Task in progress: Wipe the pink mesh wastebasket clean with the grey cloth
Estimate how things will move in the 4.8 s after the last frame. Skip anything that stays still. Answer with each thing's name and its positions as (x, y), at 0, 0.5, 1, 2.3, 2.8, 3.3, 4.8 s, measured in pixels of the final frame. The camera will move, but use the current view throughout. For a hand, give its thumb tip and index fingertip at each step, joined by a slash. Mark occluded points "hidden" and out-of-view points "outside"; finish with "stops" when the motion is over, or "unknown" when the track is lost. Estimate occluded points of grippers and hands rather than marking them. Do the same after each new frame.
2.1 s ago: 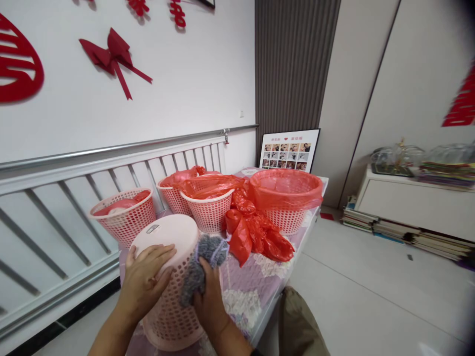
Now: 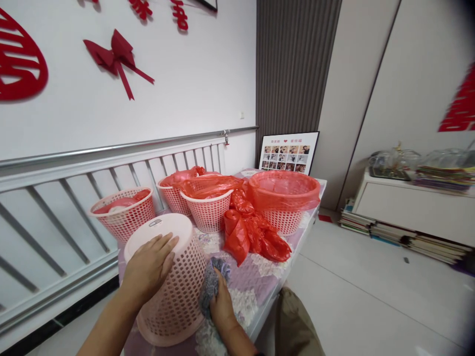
grey knitted cloth: (213, 283) (192, 238) hidden (207, 303) (207, 298) (194, 259) (185, 262)
left hand: (172, 254)/(177, 239) (172, 253)/(177, 239) (172, 253)/(177, 239) (174, 234)/(174, 227) (181, 239)/(182, 226) (180, 245)/(184, 231) (179, 244)/(185, 231)
right hand: (211, 291)/(211, 266) (190, 251)/(191, 229) unknown

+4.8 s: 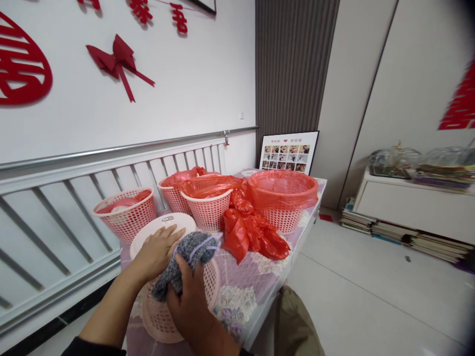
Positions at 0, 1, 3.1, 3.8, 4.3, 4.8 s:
pink mesh wastebasket: (174, 279) (173, 277) (164, 280) (166, 276) (167, 271) (168, 264)
grey knitted cloth: (186, 259) (211, 261) (174, 253) (191, 240) (208, 262) (214, 271)
left hand: (179, 241)/(185, 230) (180, 241)/(184, 229) (153, 235)/(148, 226) (154, 235)/(149, 228) (153, 238)/(148, 230) (156, 236)/(153, 226)
right hand: (174, 288)/(177, 254) (210, 260)/(210, 243) (165, 283)/(168, 247) (190, 248)/(196, 227) (205, 253)/(203, 247) (210, 287)/(214, 267)

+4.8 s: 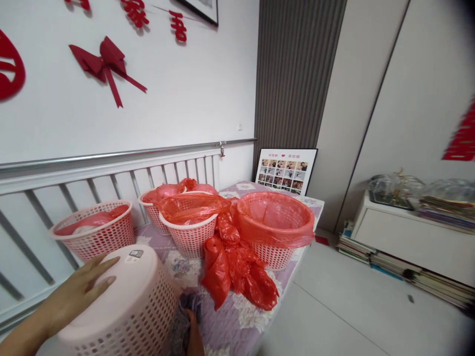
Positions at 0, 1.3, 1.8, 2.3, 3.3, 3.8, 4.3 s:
grey knitted cloth: (184, 316) (178, 295) (182, 332) (152, 307) hidden hidden (185, 330)
right hand: (175, 339)/(185, 310) (174, 275)/(170, 281) outside/(179, 327) outside/(145, 309) unknown

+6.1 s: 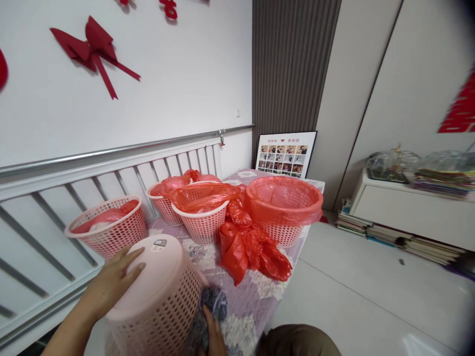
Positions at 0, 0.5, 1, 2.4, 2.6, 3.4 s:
grey knitted cloth: hidden (190, 267) (205, 308) (209, 301) (197, 281) (212, 299)
left hand: (141, 262)/(141, 249) (142, 262)/(142, 250) (140, 254)/(141, 237) (156, 242)/(157, 235) (157, 246)/(157, 235) (157, 247)/(158, 237)

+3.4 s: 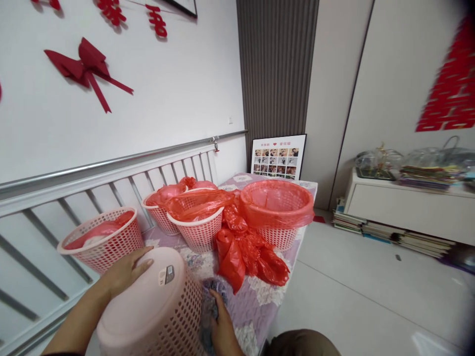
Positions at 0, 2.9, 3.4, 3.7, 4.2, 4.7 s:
grey knitted cloth: (210, 309) hidden hidden hidden (185, 295) (210, 315)
left hand: (153, 259)/(154, 248) (148, 268)/(148, 250) stops

